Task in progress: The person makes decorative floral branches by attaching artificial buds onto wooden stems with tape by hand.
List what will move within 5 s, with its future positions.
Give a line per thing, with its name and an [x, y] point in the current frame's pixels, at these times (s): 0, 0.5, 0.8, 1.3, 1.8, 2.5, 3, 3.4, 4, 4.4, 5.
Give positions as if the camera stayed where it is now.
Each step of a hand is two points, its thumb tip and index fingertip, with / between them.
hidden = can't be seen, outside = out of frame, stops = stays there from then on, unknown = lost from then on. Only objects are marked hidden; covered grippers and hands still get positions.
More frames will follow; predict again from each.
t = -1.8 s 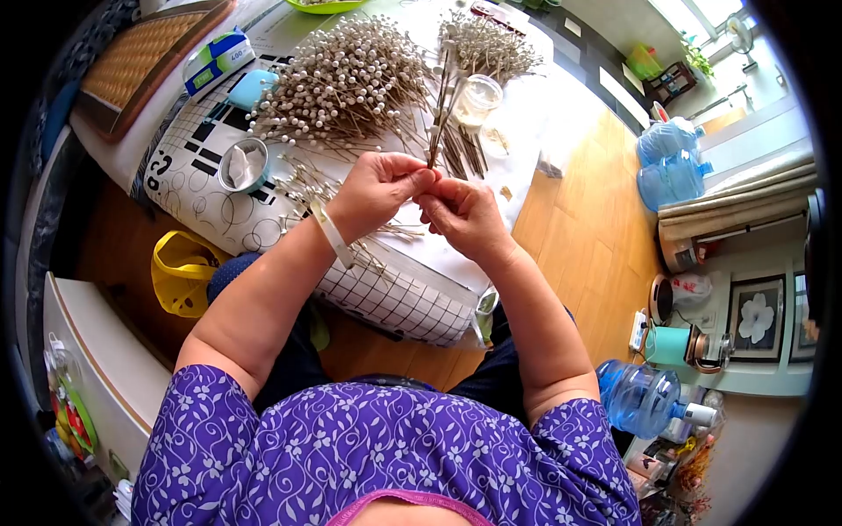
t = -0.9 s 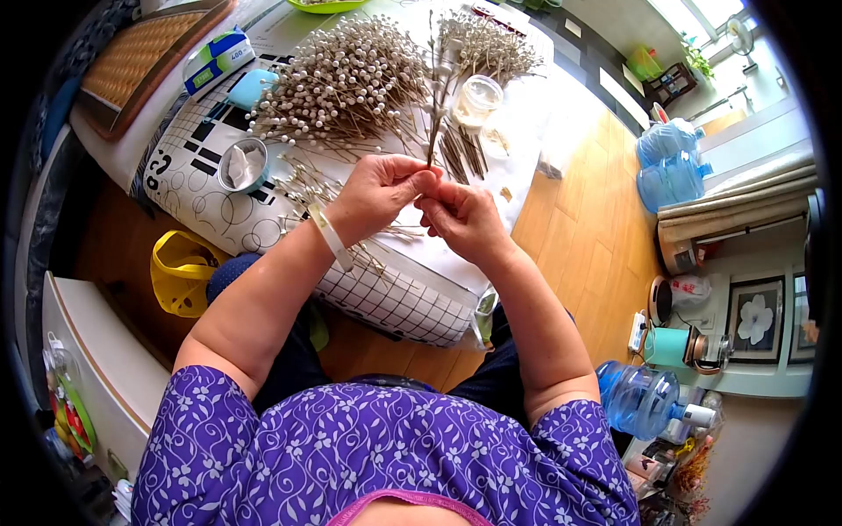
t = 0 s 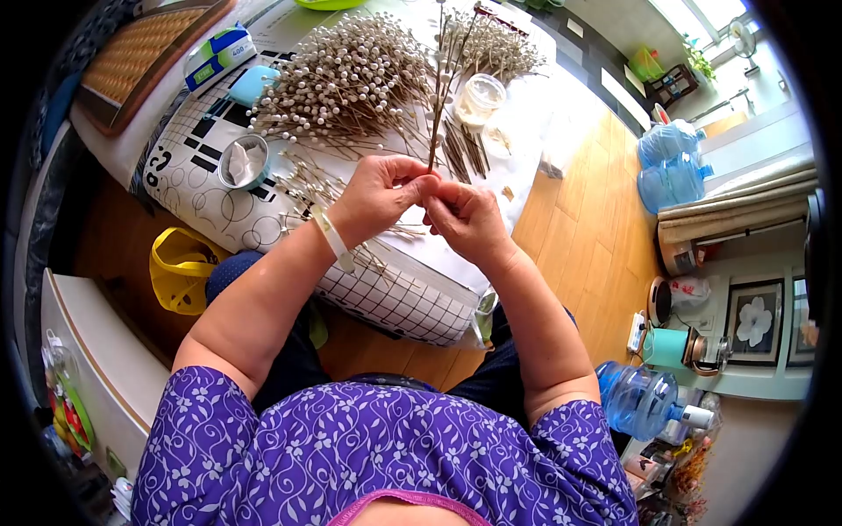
taped branch with white buds: [437, 108] [456, 114] [444, 116] [471, 128] [438, 118] [415, 93] [390, 83] [393, 85] [397, 87] [403, 88] [412, 89]
strip of tan tape: hidden hidden hidden [433, 247] [433, 242] [493, 199] [476, 214] [456, 232] hidden hidden hidden
thin glue applicator stick: hidden hidden hidden hidden hidden [504, 137] [503, 127] [431, 177] [433, 170] [434, 171] hidden
left hand: [438, 183]/[436, 187] [434, 187]/[436, 189] [433, 182]/[435, 189] [452, 204]/[454, 210] [436, 182]/[440, 191] [426, 166]/[430, 174] [408, 147]/[413, 157] unknown
right hand: [427, 200]/[425, 206] [433, 199]/[430, 204] [434, 196]/[432, 205] [455, 170]/[451, 182] [445, 174]/[434, 183] [500, 151]/[503, 151] [506, 139]/[510, 135] [448, 192]/[448, 184] [449, 188]/[449, 182] [449, 190]/[449, 184] [507, 140]/[515, 151]

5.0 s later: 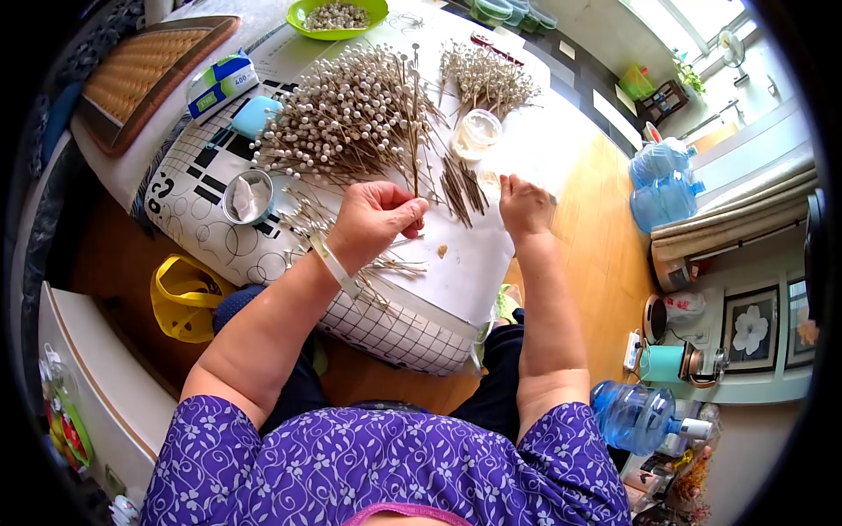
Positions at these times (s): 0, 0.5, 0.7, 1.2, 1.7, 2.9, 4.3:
taped branch with white buds: [416, 134] [465, 150] [478, 155] [489, 164] [509, 167] hidden hidden
strip of tan tape: hidden hidden hidden [474, 245] [455, 257] [427, 214] [467, 278]
left hand: [425, 202]/[423, 210] [445, 233]/[441, 240] [453, 234]/[460, 247] [455, 244]/[456, 253] [455, 274]/[458, 241] [439, 232]/[449, 199] [440, 312]/[431, 308]
right hand: [504, 178]/[512, 188] [441, 213]/[440, 223] [458, 205]/[449, 215] [465, 209]/[455, 221] [485, 231]/[469, 247] [523, 162]/[509, 164] [478, 240]/[470, 249]

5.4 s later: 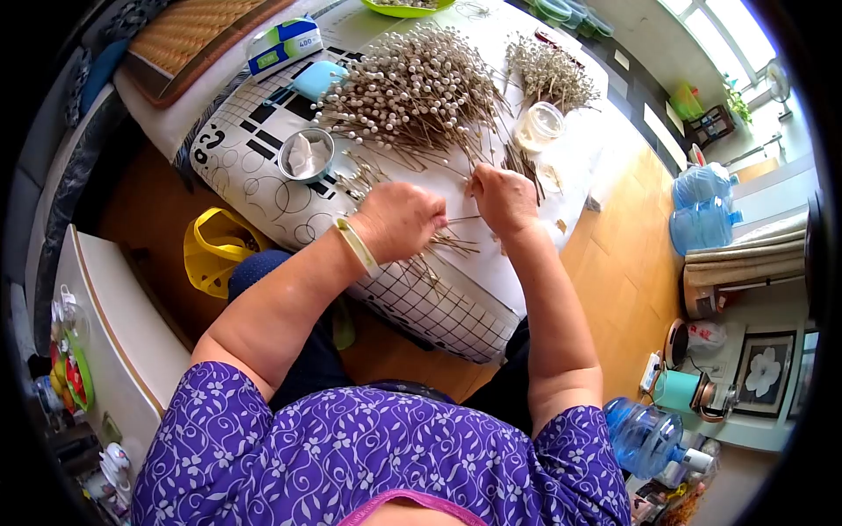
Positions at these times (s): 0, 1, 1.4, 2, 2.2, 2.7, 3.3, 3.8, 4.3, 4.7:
strip of tan tape: [500, 242] [526, 298] [516, 293] [496, 293] [490, 294] [485, 287] [507, 288] [513, 292] [516, 274] [523, 275]
small bunch of budded stems: hidden hidden hidden hidden hidden [424, 227] [452, 201] [528, 189] [549, 165] [540, 165]
single thin budded stem: [471, 160] [529, 243] [507, 237] hidden hidden hidden hidden hidden hidden hidden
left hand: [443, 220]/[432, 217] [429, 220]/[427, 209] [404, 218]/[404, 205] [413, 208]/[409, 210] [405, 214]/[401, 214] [404, 225]/[402, 222] [410, 264]/[431, 222] [503, 242]/[506, 228] [516, 233]/[519, 226] [519, 233]/[521, 232]
right hand: [475, 181]/[480, 182] [537, 268]/[536, 272] [502, 254]/[509, 255] [444, 224]/[454, 229] [442, 228]/[453, 231] [441, 232]/[450, 234] [477, 238]/[480, 242] [518, 235]/[511, 232] [533, 218]/[527, 216] [538, 218]/[531, 215]

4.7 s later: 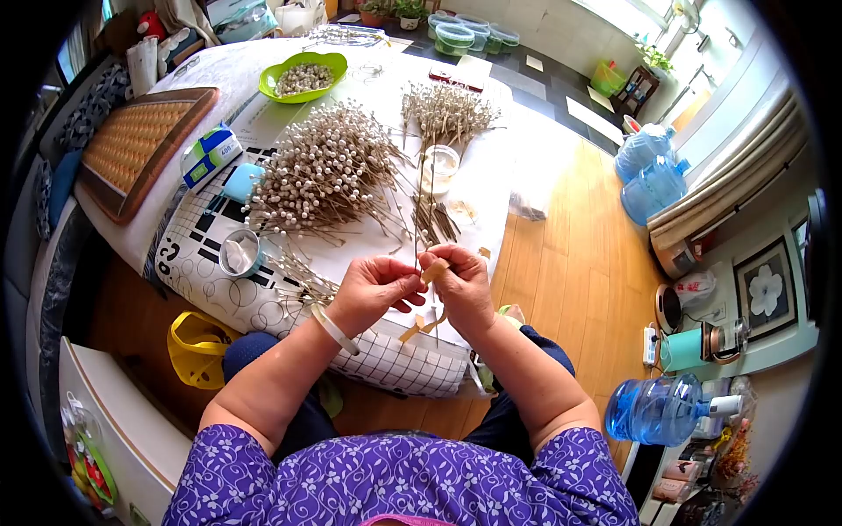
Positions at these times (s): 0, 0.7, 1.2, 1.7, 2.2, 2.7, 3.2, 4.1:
strip of tan tape: [430, 313] [428, 324] [433, 324] [445, 323] [433, 293] [450, 313] [446, 305] [436, 288]
small bunch of budded stems: [418, 213] [425, 205] [426, 209] [404, 206] [415, 207] [404, 176] [400, 184] [429, 207]
single thin budded stem: hidden hidden hidden [428, 280] [463, 210] [407, 311] [380, 340] [455, 189]
left hand: [416, 278]/[421, 276] [414, 278]/[418, 275] [415, 273]/[419, 272] [397, 260]/[397, 257] [403, 264]/[405, 264] [396, 253]/[398, 253] [393, 250]/[394, 251] [410, 271]/[413, 273]
right hand: [428, 260]/[422, 259] [427, 255]/[422, 253] [421, 253]/[421, 253] [435, 292]/[451, 292] [446, 246]/[443, 248] [441, 253]/[441, 252] [424, 331]/[418, 322] [440, 224]/[438, 225]

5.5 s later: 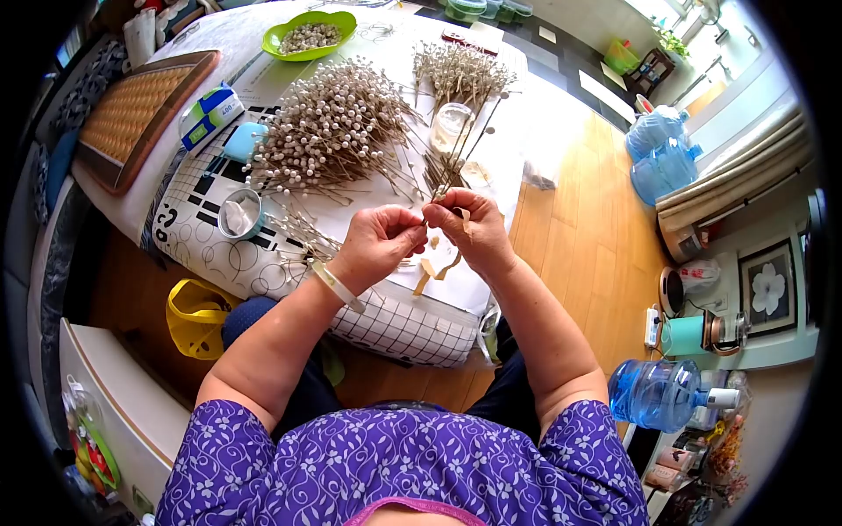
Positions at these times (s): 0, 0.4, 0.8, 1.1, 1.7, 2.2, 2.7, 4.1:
strip of tan tape: [445, 267] [446, 269] [444, 265] [469, 251] hidden hidden [473, 142] [431, 239]
thin glue applicator stick: hidden hidden hidden hidden [490, 146] [452, 112] [450, 115] hidden
small bunch of budded stems: [454, 155] [453, 155] [451, 157] [439, 156] [415, 135] [402, 115] [391, 116] [398, 131]
left hand: [423, 230]/[426, 229] [418, 224]/[422, 225] [419, 223]/[425, 227] [411, 214]/[415, 218] [394, 199]/[398, 204] [380, 186]/[386, 191] [376, 184]/[380, 189] [388, 190]/[393, 193]
right hand: [428, 212]/[431, 211] [425, 208]/[426, 214] [426, 207]/[428, 210] [469, 190]/[467, 188] [498, 157]/[499, 157] [465, 112]/[462, 112] [469, 107]/[467, 110] [440, 203]/[440, 200]

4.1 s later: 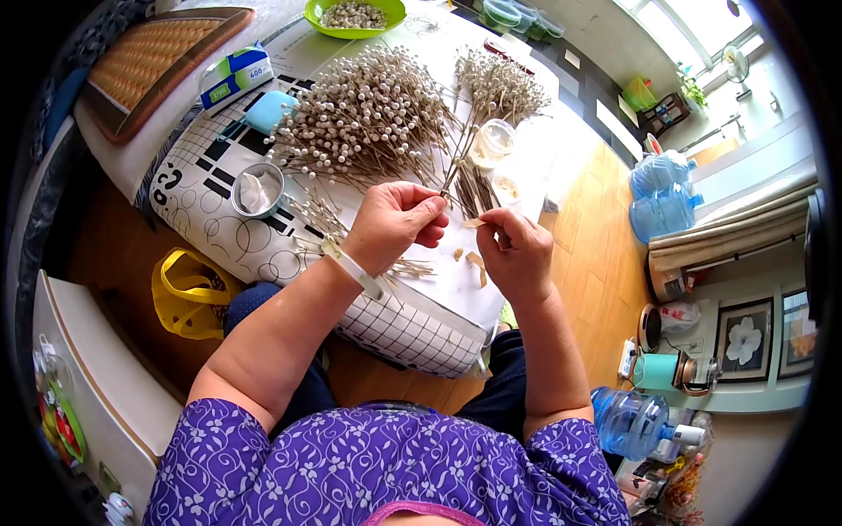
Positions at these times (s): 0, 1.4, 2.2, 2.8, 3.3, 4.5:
strip of tan tape: [475, 258] [464, 275] [452, 285] [443, 281] [440, 296] [483, 296]
small bunch of budded stems: [463, 142] [455, 130] [456, 132] [442, 124] [439, 125] [531, 186]
left hand: [441, 200]/[444, 203] [438, 195]/[443, 200] [438, 196]/[442, 200] [435, 191]/[440, 193] [436, 192]/[440, 194] [467, 236]/[472, 247]
right hand: [489, 223]/[492, 221] [472, 215]/[472, 210] [457, 229]/[454, 230] [441, 222]/[437, 222] [433, 224]/[434, 217] [486, 227]/[477, 218]

